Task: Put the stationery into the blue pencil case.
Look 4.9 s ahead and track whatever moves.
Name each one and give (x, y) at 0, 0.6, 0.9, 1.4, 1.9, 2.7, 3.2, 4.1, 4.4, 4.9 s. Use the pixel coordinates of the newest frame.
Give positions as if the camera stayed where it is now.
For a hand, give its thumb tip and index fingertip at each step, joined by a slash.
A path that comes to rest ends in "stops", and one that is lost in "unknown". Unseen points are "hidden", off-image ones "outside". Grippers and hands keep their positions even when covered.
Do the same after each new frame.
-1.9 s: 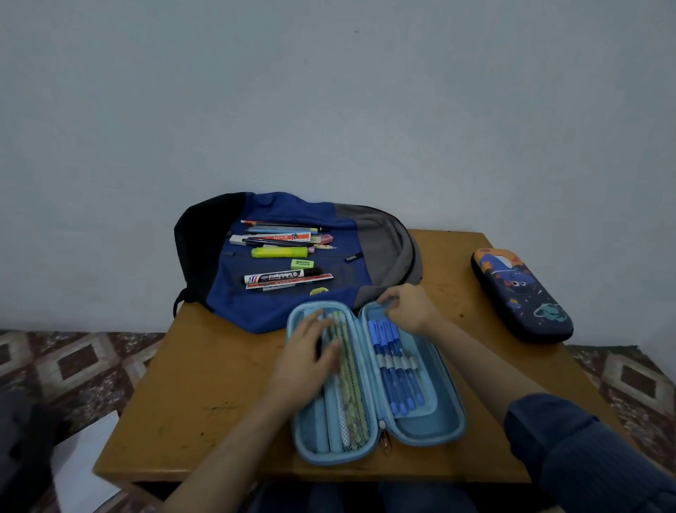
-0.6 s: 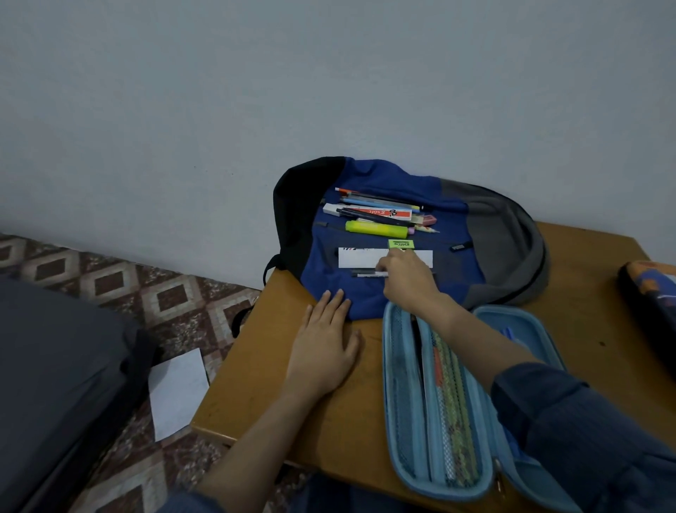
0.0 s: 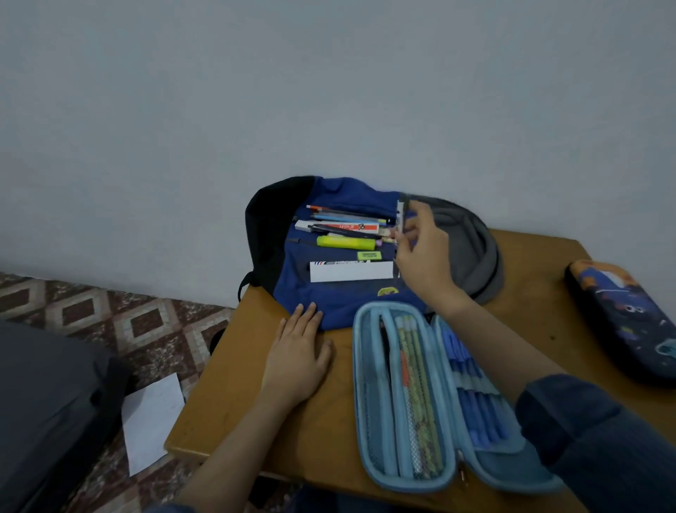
black and white patterned pen: (399, 233) (501, 295) (505, 324) (496, 348) (495, 362) (506, 397) (505, 394) hidden hidden hidden
red and white ruler: (352, 272) (352, 272) (352, 272) (352, 272) (352, 272) (352, 272) (352, 272) (352, 272) (348, 270) (351, 248)
left hand: (333, 333)/(322, 303) (439, 356)/(433, 322) (461, 387)/(454, 338) (468, 391)/(459, 346) (463, 389)/(460, 345) (464, 389)/(459, 346) (484, 409)/(460, 346) (333, 336)/(321, 298) (333, 332)/(322, 294) (333, 329)/(321, 296)
right hand: (398, 228)/(399, 204) (496, 275)/(503, 236) (497, 296)/(500, 263) (488, 316)/(478, 292) (487, 330)/(482, 306) (490, 362)/(487, 347) (486, 351)/(481, 332) (412, 282)/(407, 288) (375, 274)/(364, 253) (378, 253)/(375, 251)

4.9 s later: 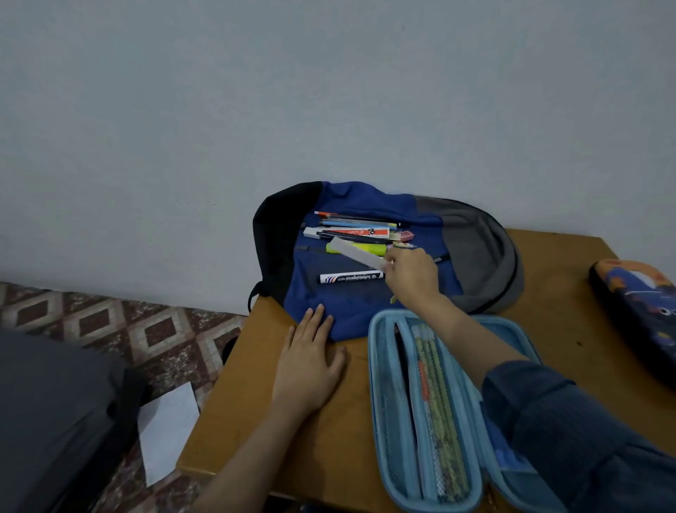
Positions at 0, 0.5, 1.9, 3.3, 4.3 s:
red and white ruler: (361, 255) (449, 306) (455, 367) (400, 412) (409, 429)
left hand: (346, 340)/(332, 306) (346, 342)/(332, 310) (406, 390)/(390, 399) (388, 388)/(391, 396) (396, 397)/(400, 353)
right hand: (390, 259)/(387, 257) (435, 294)/(453, 290) (453, 329)/(443, 324) (409, 364)/(402, 369) (412, 372)/(409, 344)

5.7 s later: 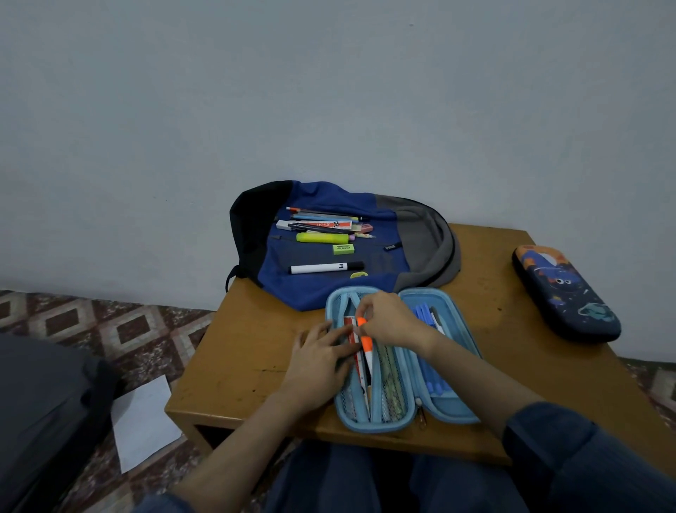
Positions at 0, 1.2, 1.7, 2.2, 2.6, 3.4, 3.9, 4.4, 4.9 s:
red and white ruler: (358, 362) (356, 359) (358, 363) (358, 363) (363, 365) (359, 364) (359, 356) (353, 339) (353, 339)
left hand: (356, 354)/(365, 336) (369, 368)/(356, 338) (368, 367)/(364, 329) (366, 366)/(368, 325) (367, 362)/(372, 324) (367, 366)/(361, 334) (365, 348)/(356, 318) (306, 325)/(292, 291) (303, 322)/(292, 288)
right hand: (356, 326)/(358, 319) (364, 319)/(369, 316) (373, 326)/(381, 340) (372, 339)/(381, 345) (371, 333)/(381, 346) (363, 339)/(357, 318) (357, 336)/(357, 321) (357, 269)/(355, 274) (353, 272)/(344, 255)

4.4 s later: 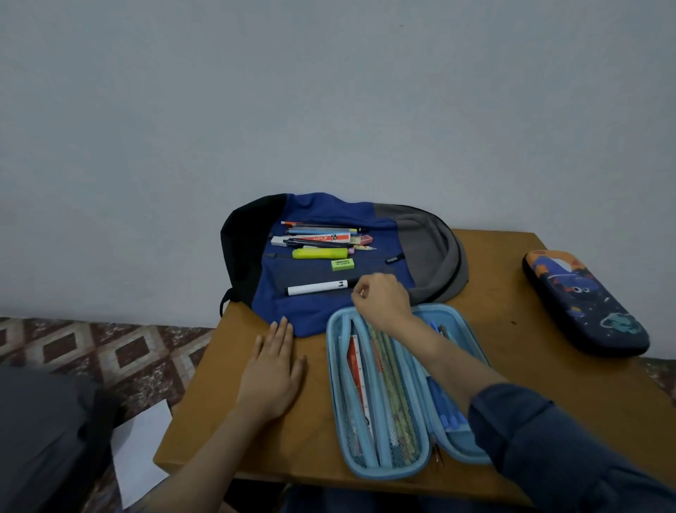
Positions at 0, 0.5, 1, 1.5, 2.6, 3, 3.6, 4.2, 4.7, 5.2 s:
white marker with black cap: (324, 287) (325, 286) (327, 273) (399, 271) (357, 356) (349, 411) stops
pink highlighter: hidden hidden hidden hidden hidden hidden (348, 250) (348, 250) (331, 249) (317, 247)
left hand: (303, 355)/(288, 314) (300, 351)/(288, 311) (300, 352)/(288, 312) (302, 343)/(291, 324) (339, 352)/(337, 370) (342, 351)/(342, 368) (352, 365)/(349, 342) (298, 293)/(294, 270) (292, 313)/(287, 303) (291, 313)/(287, 302)
right hand: (356, 288)/(355, 293) (352, 290)/(342, 271) (340, 270)/(342, 267) (402, 245)/(405, 248) (356, 334)/(357, 318) (363, 357)/(353, 361) (366, 357)/(363, 343) (345, 280)/(344, 292) (316, 254)/(315, 247) (324, 260)/(323, 250)

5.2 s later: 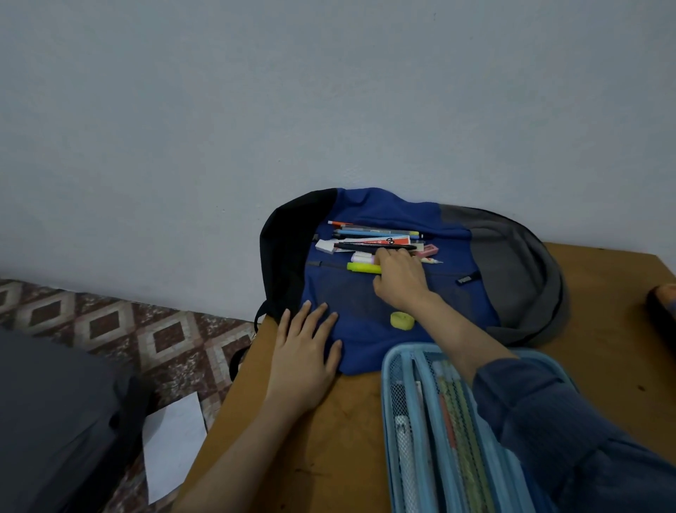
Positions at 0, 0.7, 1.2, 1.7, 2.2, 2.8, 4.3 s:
yellow highlighter: (372, 269) (376, 292) (442, 292) (471, 379) (477, 426) (437, 492) (442, 507)
pink highlighter: (372, 257) (370, 302) (385, 305) stops
left hand: (338, 339)/(332, 321) (336, 340)/(329, 325) (344, 359)/(333, 324) (404, 392)/(389, 382) (412, 426)/(406, 441) (424, 436)/(413, 395) (428, 432)/(431, 399)
right hand: (379, 274)/(378, 260) (384, 295)/(381, 287) (424, 272)/(426, 291) (455, 374)/(445, 362) (482, 386)/(482, 377) (445, 427)/(425, 410) (433, 427)/(429, 384)

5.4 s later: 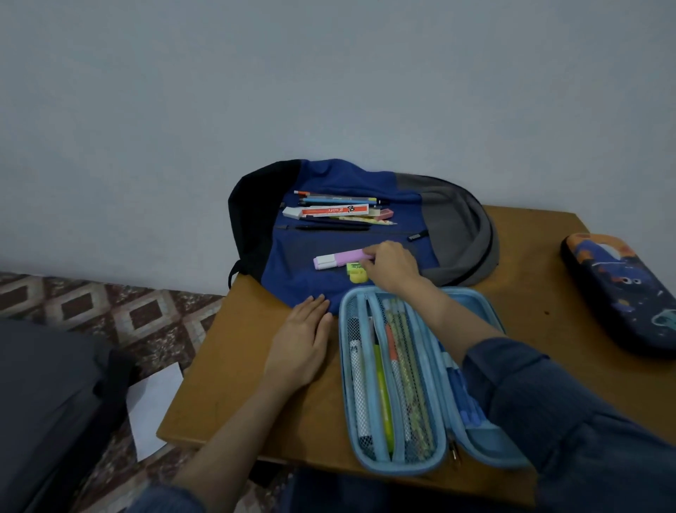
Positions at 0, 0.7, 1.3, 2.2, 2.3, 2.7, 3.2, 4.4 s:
green eraser: (356, 268) (365, 271) (387, 276) (373, 314) (372, 314) (369, 325) (366, 332) hidden
left hand: (329, 313)/(327, 293) (340, 313)/(329, 292) (357, 301)/(341, 315) (360, 334)/(351, 347) (358, 335)/(350, 348) (357, 335)/(350, 344) (359, 336)/(350, 349) (337, 335)/(342, 346)
right hand: (364, 257)/(365, 250) (369, 273)/(372, 271) (386, 275)/(392, 262) (376, 301)/(370, 296) (376, 301)/(370, 298) (371, 312)/(373, 308) (361, 329)/(364, 315) (344, 284)/(342, 272)

